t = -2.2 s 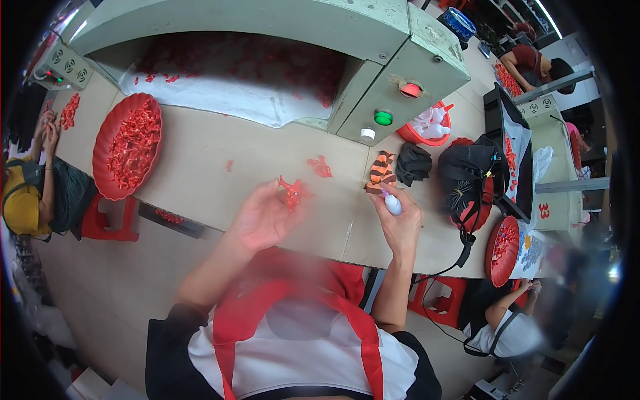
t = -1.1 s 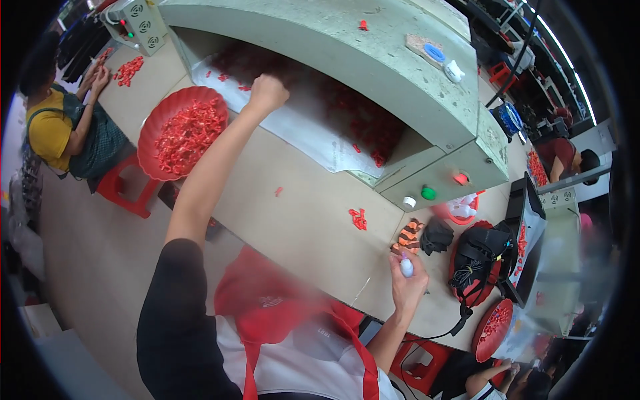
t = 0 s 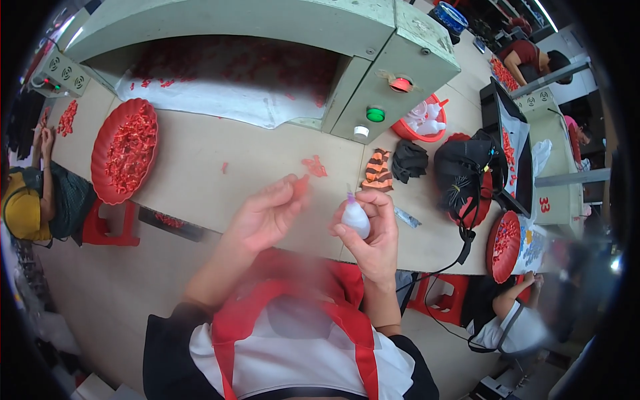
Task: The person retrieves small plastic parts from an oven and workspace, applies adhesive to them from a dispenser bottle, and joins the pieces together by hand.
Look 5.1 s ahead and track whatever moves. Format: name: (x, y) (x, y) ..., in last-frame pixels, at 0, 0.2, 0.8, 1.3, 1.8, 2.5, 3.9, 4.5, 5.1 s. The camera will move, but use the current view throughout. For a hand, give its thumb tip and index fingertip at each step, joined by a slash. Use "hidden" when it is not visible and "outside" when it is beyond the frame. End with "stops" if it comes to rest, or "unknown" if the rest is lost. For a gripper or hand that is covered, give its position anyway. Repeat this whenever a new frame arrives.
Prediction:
white glue bottle with purple nozzle: (355, 217) (371, 229) (375, 249) (364, 248) (364, 246) (364, 249) (344, 174) (355, 172) (353, 175)
red plastic toy figure: (300, 187) (310, 188) (304, 177) (309, 190) (308, 191) (310, 194) (258, 177) (283, 184) (286, 186)
left hand: (285, 188)/(302, 173) (294, 191)/(311, 177) (298, 177)/(312, 162) (295, 183)/(312, 173) (296, 184)/(313, 174) (295, 186)/(314, 179) (244, 174)/(263, 165) (269, 180)/(286, 173) (274, 182)/(289, 175)
right hand: (337, 228)/(355, 201) (349, 236)/(372, 212) (353, 244)/(374, 223) (343, 242)/(358, 223) (344, 240)/(359, 221) (343, 243)/(357, 225) (328, 177)/(331, 167) (332, 170)/(335, 165) (330, 177)/(339, 172)

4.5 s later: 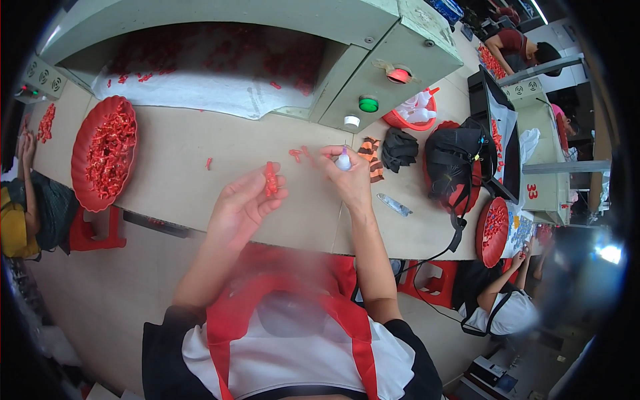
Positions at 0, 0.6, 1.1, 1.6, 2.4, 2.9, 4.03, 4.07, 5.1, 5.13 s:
white glue bottle with purple nozzle: (344, 161) (342, 164) (350, 170) (365, 184) (331, 236) (351, 228) (351, 204) (351, 203) (366, 178) (367, 177)
red plastic toy figure: (271, 179) (275, 181) (280, 182) (279, 180) (291, 190) (296, 201) (289, 215) (289, 214) (279, 194) (279, 194)
small red plastic limb: hidden hidden hidden (328, 173) (302, 194) hidden hidden hidden hidden hidden
left hand: (257, 175)/(273, 166) (262, 177)/(277, 169) (266, 179)/(282, 170) (266, 178)/(282, 169) (283, 195)/(292, 176) (286, 206)/(295, 186) (271, 209)/(303, 202) (271, 209)/(303, 201) (259, 191)/(286, 181) (259, 191)/(286, 180)
right hand: (320, 160)/(323, 155) (318, 167)/(327, 161) (325, 168)/(328, 161) (335, 182)/(334, 174) (314, 209)/(315, 203) (320, 212)/(323, 207) (317, 214)/(329, 206) (317, 214)/(328, 204) (351, 173)/(356, 169) (350, 173)/(355, 169)

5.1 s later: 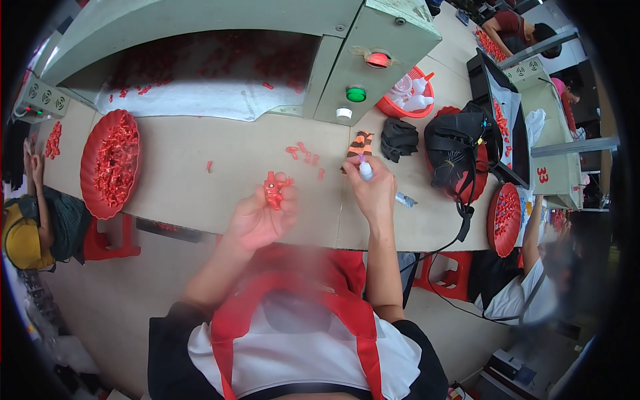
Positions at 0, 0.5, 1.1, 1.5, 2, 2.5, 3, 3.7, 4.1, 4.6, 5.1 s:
white glue bottle with purple nozzle: (366, 170) (359, 168) (362, 178) (350, 171) (341, 209) (347, 209) (344, 235) (345, 234) (345, 232) (336, 228) (216, 164)
orange and brown striped cloth: (360, 146) (356, 152) (350, 157) (350, 153) (317, 171) (335, 171) stops
red plastic toy figure: (273, 190) (286, 204) (305, 203) (307, 196) (296, 185) (282, 179) (281, 183) (285, 184) (286, 186) (271, 188) (160, 199)
small red plastic limb: (210, 166) (210, 166) (210, 166) (210, 166) (210, 166) (210, 166) (210, 166) (210, 166) (210, 166) (210, 166) (224, 176)
left hand: (254, 188)/(279, 177) (274, 207)/(290, 190) (309, 211)/(305, 191) (306, 211)/(306, 193) (287, 189)/(296, 176) (284, 195)/(281, 170) (284, 199)/(279, 172) (284, 201)/(284, 177) (284, 202)/(286, 179) (271, 202)/(266, 176) (160, 209)/(155, 192)
right hand: (348, 167)/(354, 163) (350, 166)/(358, 163) (346, 171)/(354, 167) (342, 169)/(350, 166) (319, 199)/(316, 193) (340, 217)/(353, 190) (329, 229)/(340, 208) (328, 228)/(339, 207) (330, 226)/(338, 207) (319, 221)/(327, 206) (217, 170)/(221, 163)

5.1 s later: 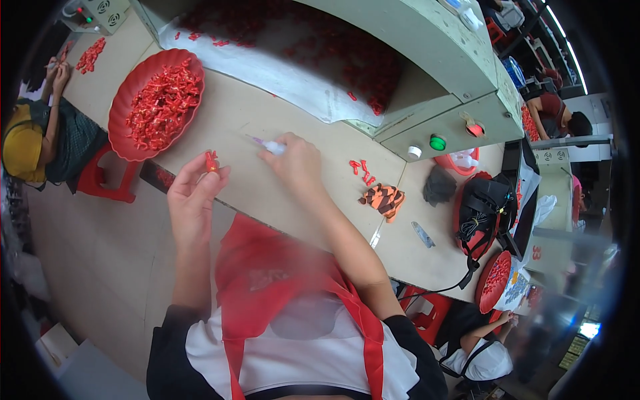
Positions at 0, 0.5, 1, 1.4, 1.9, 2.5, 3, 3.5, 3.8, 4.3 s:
white glue bottle with purple nozzle: (273, 148) (364, 196) (392, 225) (380, 236) (383, 220) (385, 218) (376, 225) (392, 210) (416, 216) (373, 252)
orange and brown striped cloth: (383, 199) (383, 199) (383, 199) (383, 199) (383, 199) (383, 199) (383, 199) (381, 196) (384, 201) (344, 241)
red plastic toy figure: (212, 163) (299, 179) (345, 199) (343, 204) (343, 201) (342, 206) (345, 223) (339, 211) (340, 209) hidden
small red plastic limb: (291, 166) (322, 191) (360, 209) (358, 212) hidden hidden hidden hidden hidden hidden
left hand: (209, 173)/(207, 153) (296, 191)/(297, 167) (342, 212)/(348, 185) (338, 216)/(351, 195) (340, 210)/(353, 193) (340, 219)/(350, 196) (340, 230)/(348, 219) (320, 194)/(343, 200) (321, 194)/(347, 196) (344, 239)/(354, 231)
right hand: (272, 154)/(278, 149) (330, 193)/(328, 187) (364, 220)/(368, 211) (367, 225)/(370, 216) (361, 216)/(366, 211) (357, 222)/(372, 206) (345, 234)/(368, 201) (387, 207)/(396, 203) (396, 205)/(396, 200) (361, 249)/(363, 236)

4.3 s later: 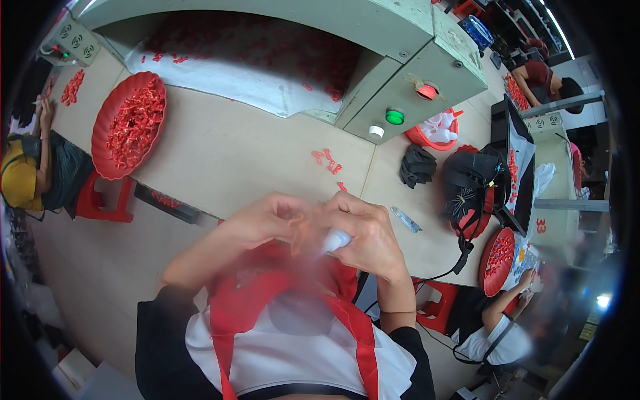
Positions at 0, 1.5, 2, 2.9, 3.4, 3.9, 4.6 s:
white glue bottle with purple nozzle: (335, 241) (393, 198) (393, 199) (375, 172) (378, 187) (357, 188) (393, 195)
orange and brown striped cloth: (303, 232) (368, 172) (368, 171) (360, 169) (335, 175) (314, 194) (385, 166)
red plastic toy figure: hidden (195, 143) (197, 144) (281, 174) (290, 175) (247, 157) (191, 133)
left hand: (301, 230)/(315, 221) (169, 143)/(195, 131) (172, 146)/(195, 134) (283, 192)/(287, 170) (295, 192)/(295, 174) (320, 197)/(320, 179) (165, 133)/(193, 126)
right hand: (322, 239)/(321, 225) (375, 193)/(381, 183) (375, 193)/(381, 184) (366, 171)/(375, 169) (354, 186)/(351, 177) (326, 189)/(337, 183) (384, 178)/(391, 176)

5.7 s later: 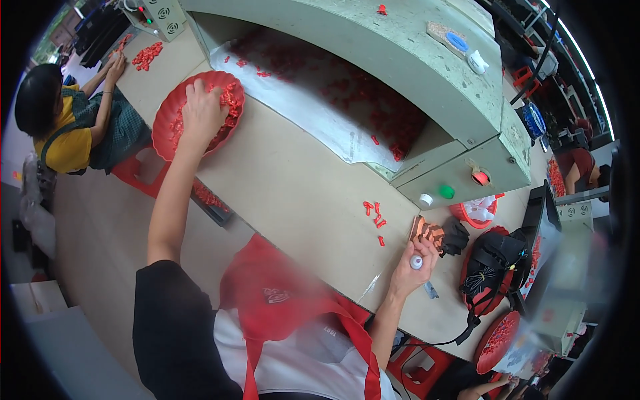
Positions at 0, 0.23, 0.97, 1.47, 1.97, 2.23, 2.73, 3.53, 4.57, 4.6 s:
white glue bottle with purple nozzle: (416, 262) (415, 259) (402, 258) (384, 317) (384, 311) (385, 312) (386, 310) (385, 312) (406, 254) (411, 258)
red plastic toy figure: hidden hidden (343, 212) (352, 242) (352, 240) (353, 242) (352, 245) (350, 243) (352, 234) (354, 237)
left hand: (226, 102)/(222, 89) (324, 62)/(320, 50) (334, 215)/(351, 198) (343, 243)/(356, 224) (342, 242)/(356, 223) (344, 243)/(359, 226) (344, 241)/(361, 229) (342, 242)/(356, 226) (344, 232)/(355, 221) (347, 235)/(358, 223)
right hand: (411, 245)/(416, 246) (410, 244)/(415, 244) (388, 262)/(413, 240) (372, 311)/(395, 296) (374, 305)/(392, 290) (373, 304)/(391, 291) (375, 303)/(393, 288) (374, 307)/(392, 292) (385, 249)/(390, 244) (386, 252)/(391, 247)

